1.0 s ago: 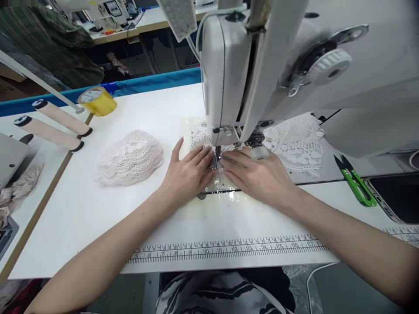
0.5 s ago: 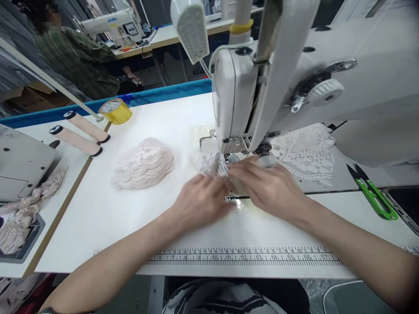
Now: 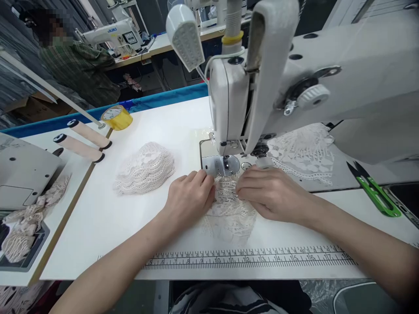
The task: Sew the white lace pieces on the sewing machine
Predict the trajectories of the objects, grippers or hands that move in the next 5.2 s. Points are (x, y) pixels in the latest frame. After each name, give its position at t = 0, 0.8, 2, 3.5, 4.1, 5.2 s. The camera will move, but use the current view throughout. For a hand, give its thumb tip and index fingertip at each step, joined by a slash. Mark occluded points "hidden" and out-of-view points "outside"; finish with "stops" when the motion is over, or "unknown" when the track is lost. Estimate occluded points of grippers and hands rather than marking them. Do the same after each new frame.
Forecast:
white lace piece: (228, 208) (233, 211) (236, 221) (253, 207) (250, 204) (249, 196)
left hand: (211, 183)/(207, 187) (217, 188)/(220, 195) (219, 189)/(222, 197) (231, 200)/(232, 188) (233, 194)/(232, 180) (234, 189)/(232, 172)
right hand: (247, 189)/(242, 202) (237, 186)/(231, 184) (239, 190)/(227, 188) (246, 172)/(238, 172) (237, 176)/(237, 168) (239, 170)/(236, 161)

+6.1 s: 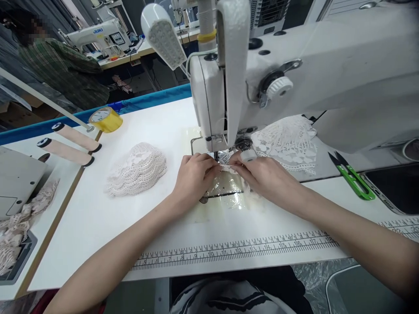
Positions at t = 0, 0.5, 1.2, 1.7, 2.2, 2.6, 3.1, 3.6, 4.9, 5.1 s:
white lace piece: (229, 163) (230, 168) (230, 165) (230, 161) (229, 160) (228, 160) (229, 160) (231, 174) (198, 159) (196, 159)
left hand: (218, 164)/(219, 170) (218, 182)/(224, 178) (218, 182)/(220, 173) (218, 182)/(221, 175) (216, 177)/(219, 171) (216, 175)/(219, 168) (216, 174)/(219, 165) (214, 175)/(205, 177) (216, 182)/(221, 167) (219, 184)/(220, 168)
right hand: (232, 165)/(233, 168) (240, 174)/(229, 179) (237, 168)/(225, 171) (226, 179)/(221, 172) (225, 176)/(222, 167) (227, 173)/(223, 163) (228, 170)/(225, 165) (252, 156)/(236, 161) (237, 171)/(226, 180) (237, 171)/(226, 180)

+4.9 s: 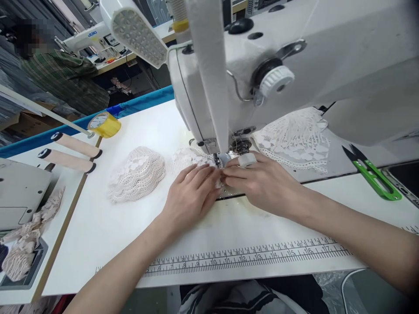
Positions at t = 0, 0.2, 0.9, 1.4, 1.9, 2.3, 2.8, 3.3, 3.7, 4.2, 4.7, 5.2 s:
white lace piece: (195, 162) (193, 163) (195, 167) (196, 169) (195, 171) (207, 173) (212, 175) (198, 163) (198, 162) (194, 160) stops
left hand: (216, 186)/(220, 170) (219, 188)/(220, 170) (224, 192)/(220, 170) (218, 197)/(220, 186) (215, 194)/(216, 195) (214, 178)/(216, 164) (216, 171)/(217, 171) (217, 189)/(223, 177) (216, 186)/(222, 175) (216, 184)/(222, 173) (212, 182)/(218, 174) (215, 188)/(219, 180)
right hand: (237, 174)/(226, 183) (237, 173)/(226, 183) (246, 173)/(226, 175) (238, 173)/(227, 174) (231, 183)/(222, 180) (225, 164)/(225, 165) (224, 167)/(223, 168) (233, 177)/(226, 184) (233, 175)/(226, 183) (230, 174)/(223, 177) (226, 177)/(222, 177) (238, 172)/(223, 178)

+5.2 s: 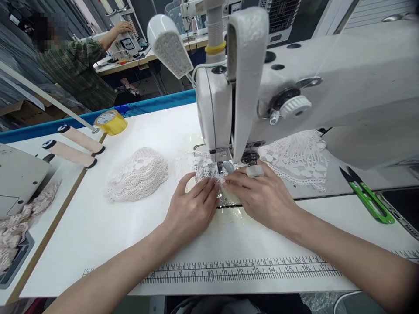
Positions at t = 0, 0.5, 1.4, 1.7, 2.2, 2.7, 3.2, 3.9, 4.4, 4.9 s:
white lace piece: (200, 167) (197, 164) (191, 218) (136, 242) (138, 170) stops
white lace piece: (296, 160) (296, 160) (296, 160) (296, 160) (296, 160) (296, 160) (245, 205) (221, 228) (215, 226) (216, 224)
left hand: (218, 196)/(222, 187) (217, 187)/(220, 176) (184, 204)/(188, 213) (126, 219)/(129, 221) (130, 153)/(133, 154) (134, 173)/(134, 173) (241, 229)/(254, 206) (220, 222)/(229, 199) (220, 208)/(211, 199) (215, 202)/(201, 212)
right hand: (242, 182)/(226, 186) (239, 177)/(223, 176) (203, 221)/(195, 203) (151, 213)/(159, 221) (150, 150)/(154, 152) (227, 201)/(220, 205) (255, 226)/(253, 232) (227, 225)/(221, 185) (220, 208)/(216, 194) (223, 198)/(223, 199)

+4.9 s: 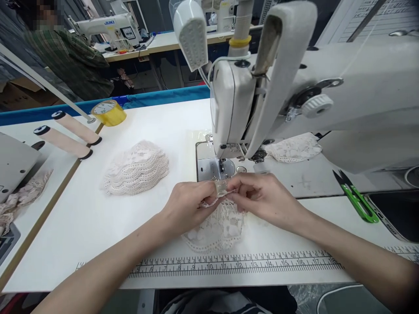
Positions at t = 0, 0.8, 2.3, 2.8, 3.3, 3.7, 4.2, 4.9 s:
white lace piece: (216, 220) (216, 220) (222, 229) (225, 218) (229, 205) (227, 199) (229, 198) (226, 190)
left hand: (218, 198)/(205, 207) (216, 194)/(218, 196) (222, 208)/(228, 210) (218, 198)/(226, 194) (226, 198)/(229, 184) (225, 196)/(229, 181) (226, 192)/(229, 179) (226, 190)/(227, 174)
right hand: (227, 194)/(226, 195) (233, 198)/(228, 194) (240, 214)/(241, 221) (227, 181)/(225, 188) (250, 173)/(248, 179) (243, 181)/(235, 179) (243, 180)/(234, 175) (242, 176)/(236, 174)

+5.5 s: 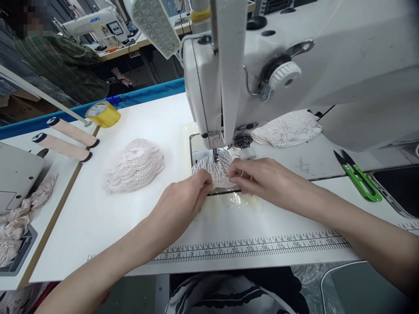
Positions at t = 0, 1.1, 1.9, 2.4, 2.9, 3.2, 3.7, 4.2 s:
white lace piece: (219, 170) (218, 171) (216, 163) (215, 163) (214, 163) (213, 161) (204, 146) (205, 145)
left hand: (208, 184)/(209, 189) (215, 190)/(223, 180) (212, 175)/(222, 165) (211, 183)/(220, 174) (214, 186)/(222, 175) (214, 183)/(220, 171) (213, 177)/(220, 165) (214, 176)/(218, 164)
right hand: (233, 178)/(233, 183) (231, 179)/(225, 184) (228, 165)/(223, 166) (230, 169)/(224, 173) (226, 172)/(222, 169) (226, 172)/(221, 169) (225, 166)/(225, 162) (226, 163)/(225, 163)

